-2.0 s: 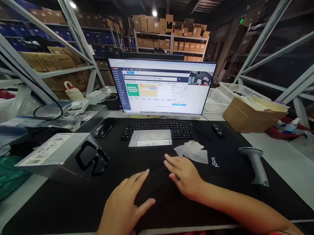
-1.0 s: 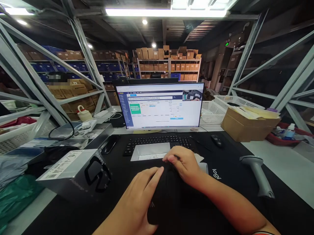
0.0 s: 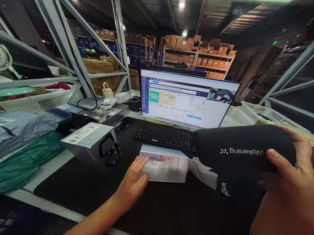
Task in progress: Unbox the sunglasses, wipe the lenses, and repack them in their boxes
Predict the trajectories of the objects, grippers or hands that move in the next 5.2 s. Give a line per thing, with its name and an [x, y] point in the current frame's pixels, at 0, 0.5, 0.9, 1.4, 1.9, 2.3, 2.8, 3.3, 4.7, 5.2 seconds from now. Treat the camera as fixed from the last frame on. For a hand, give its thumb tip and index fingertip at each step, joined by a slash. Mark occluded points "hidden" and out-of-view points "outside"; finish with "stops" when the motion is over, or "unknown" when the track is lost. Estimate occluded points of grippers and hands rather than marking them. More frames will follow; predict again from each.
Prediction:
black zippered sunglasses case: [244, 150] [167, 169] [156, 172] [150, 174] [162, 163] [164, 180] [161, 186] [163, 182] hidden hidden
white inner box tray: [163, 164] [139, 179] [154, 174] [146, 176] [150, 171] [157, 188] [157, 193] [159, 190] hidden hidden
silver outer box with sunglasses print: [93, 148] [93, 148] [93, 148] [93, 148] [103, 153] [127, 162] [130, 166] [136, 165] [136, 155] [140, 149]
gray barcode scanner: [279, 202] [279, 202] [279, 202] [279, 202] [279, 202] [279, 202] [279, 202] [279, 202] [279, 202] [245, 193]
left hand: [144, 176]/[149, 178] [142, 190]/[138, 191] [141, 188]/[139, 180] [108, 154]/[77, 141] [81, 151]/[85, 151] [106, 155]/[109, 157] [111, 155]/[108, 157] [116, 156]/[120, 155] [140, 168]/[140, 157] [134, 160]/[117, 145]
right hand: [267, 144]/[280, 125] [177, 158]/[183, 149] [167, 171]/[176, 175] [161, 194]/[165, 183] [162, 186]/[175, 185] [167, 206]/[176, 205] [161, 209]/[169, 204] [156, 196]/[164, 178] [160, 196]/[169, 161] unknown

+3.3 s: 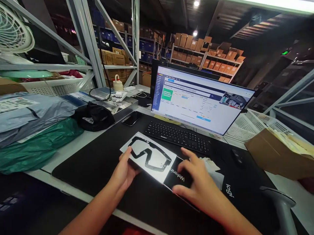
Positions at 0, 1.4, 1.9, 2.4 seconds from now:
silver outer box with sunglasses print: [149, 158] [151, 149] [154, 143] [139, 143]
gray barcode scanner: [282, 206] [282, 206] [255, 194] [224, 181]
left hand: [132, 148]/[135, 147] [157, 161]/[154, 151] [148, 154]/[134, 137] [133, 148]/[118, 144]
right hand: [174, 187]/[180, 172] [172, 189]/[184, 158] unknown

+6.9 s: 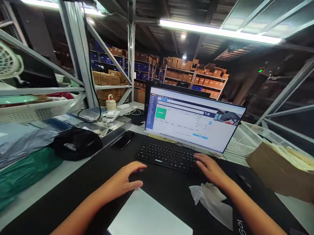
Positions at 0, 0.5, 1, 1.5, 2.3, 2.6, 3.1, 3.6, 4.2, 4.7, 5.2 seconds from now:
yellow sticker sheet: [163, 138] [159, 143] [153, 150] [134, 173] [122, 182] [121, 181] [121, 182] [122, 183] [125, 181] [127, 173] [115, 172]
left hand: [140, 184]/[146, 169] [134, 167]/[135, 167] [135, 164]/[137, 167] [124, 160]/[123, 160] [131, 169]/[128, 176] [131, 167]/[128, 174] [131, 168]/[128, 174] [133, 169]/[129, 175] [133, 170]/[131, 176] [126, 157]/[128, 163] [110, 148]/[110, 150]

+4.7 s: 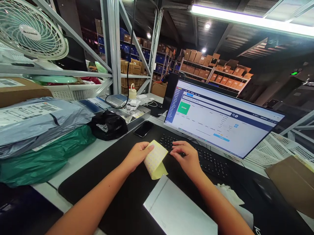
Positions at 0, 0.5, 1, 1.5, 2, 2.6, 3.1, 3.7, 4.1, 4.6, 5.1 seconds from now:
silver outer box with sunglasses print: [178, 209] [178, 209] [178, 209] [178, 209] [178, 209] [178, 209] [178, 209] [198, 221] [208, 188] [220, 179] [222, 203]
yellow sticker sheet: [156, 159] [139, 156] [142, 148] [153, 155] [153, 150] [149, 153] [148, 151] [164, 150] stops
left hand: [155, 145]/[154, 151] [136, 134]/[135, 136] [146, 132]/[143, 130] [159, 134]/[157, 132] [162, 128]/[160, 127] [161, 129]/[159, 127] [161, 140]/[160, 134] [162, 219]/[186, 185] [180, 188]/[180, 158] [176, 177]/[180, 174] [174, 189]/[179, 163]
right hand: [172, 151]/[172, 153] [161, 156]/[153, 132] [161, 149]/[153, 129] [163, 146]/[155, 127] [162, 147]/[155, 128] [162, 148]/[155, 128] [170, 151]/[167, 133] [250, 208]/[240, 200] [259, 209]/[252, 205] [234, 228]/[230, 167] [220, 225]/[232, 183]

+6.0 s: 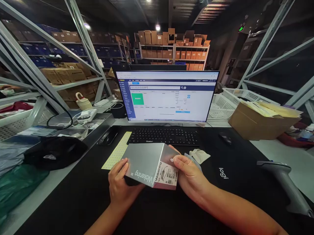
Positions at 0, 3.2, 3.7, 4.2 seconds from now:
silver outer box with sunglasses print: [151, 166] hidden hidden [213, 166]
translucent plastic bag: [193, 162] outside hidden hidden
right hand: [174, 160]/[174, 163] outside unknown

